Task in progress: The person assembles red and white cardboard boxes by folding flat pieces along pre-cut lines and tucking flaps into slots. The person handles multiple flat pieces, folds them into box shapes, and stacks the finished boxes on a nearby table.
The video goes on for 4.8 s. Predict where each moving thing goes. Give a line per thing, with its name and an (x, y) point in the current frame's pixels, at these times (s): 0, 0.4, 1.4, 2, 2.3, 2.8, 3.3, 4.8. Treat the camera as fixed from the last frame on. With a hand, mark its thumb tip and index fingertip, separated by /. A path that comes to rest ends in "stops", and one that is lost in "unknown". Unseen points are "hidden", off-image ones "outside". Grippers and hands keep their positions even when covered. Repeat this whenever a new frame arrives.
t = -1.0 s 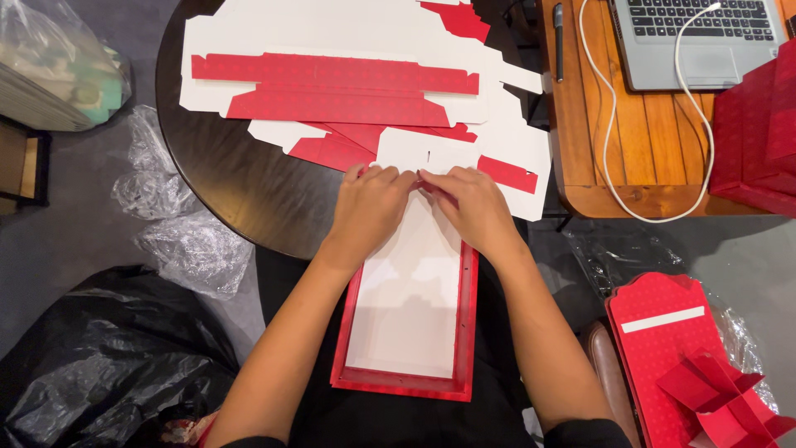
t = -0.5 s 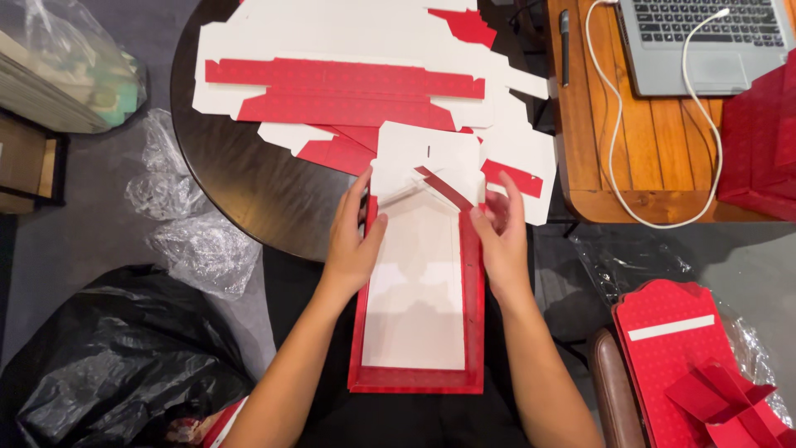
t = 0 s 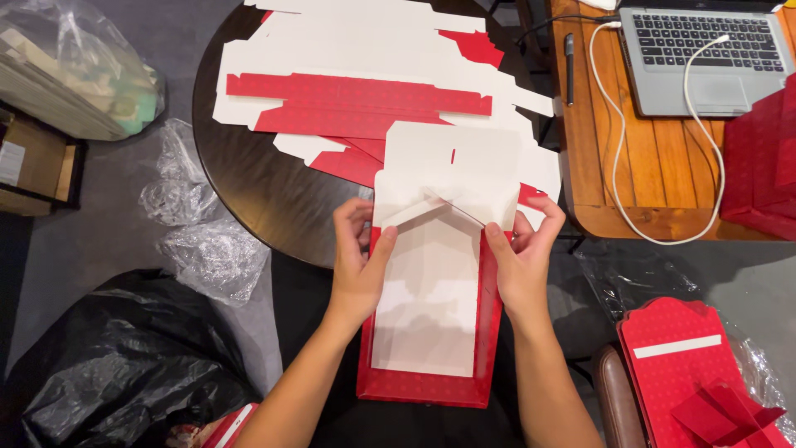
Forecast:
red and white cardboard box: (433, 286) (430, 285) (427, 287) (428, 285) (431, 293) (427, 305) (431, 307) (424, 316)
left hand: (394, 230)/(370, 201) (379, 240)/(365, 223) (379, 253)/(361, 221) (371, 259)/(359, 222) (377, 262)/(367, 231) (373, 252)/(364, 233) (378, 262)/(374, 241) (364, 253)/(352, 241)
right hand: (489, 226)/(527, 198) (482, 236)/(508, 213) (486, 250)/(510, 214) (498, 256)/(512, 228) (500, 257)/(513, 241) (494, 248)/(510, 242) (506, 258)/(519, 248) (492, 261)/(507, 254)

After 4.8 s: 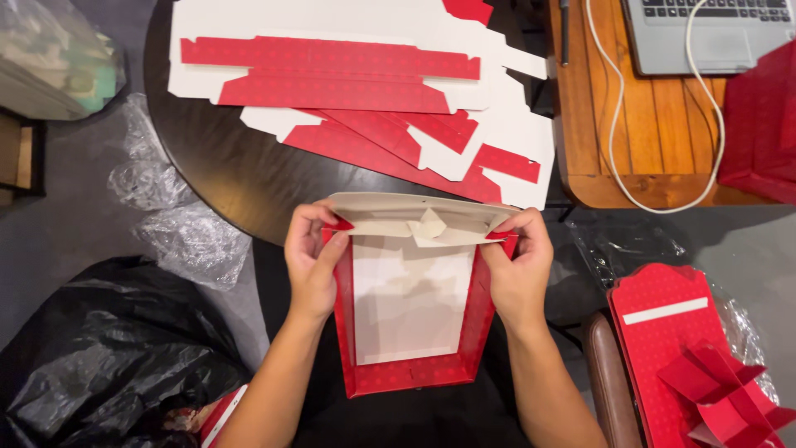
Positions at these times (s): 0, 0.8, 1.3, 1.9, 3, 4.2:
red and white cardboard box: (413, 296) (412, 285) (414, 281) (420, 297) (391, 297) (408, 288)
left hand: (347, 233)/(333, 221) (353, 222)/(345, 190) (362, 224)/(352, 192) (380, 259)/(380, 225) (309, 226)/(315, 210) (358, 206)/(355, 195)
right hand: (482, 236)/(498, 227) (469, 221)/(497, 186) (466, 214)/(495, 184) (502, 221)/(518, 215) (432, 257)/(459, 210) (461, 194)/(465, 193)

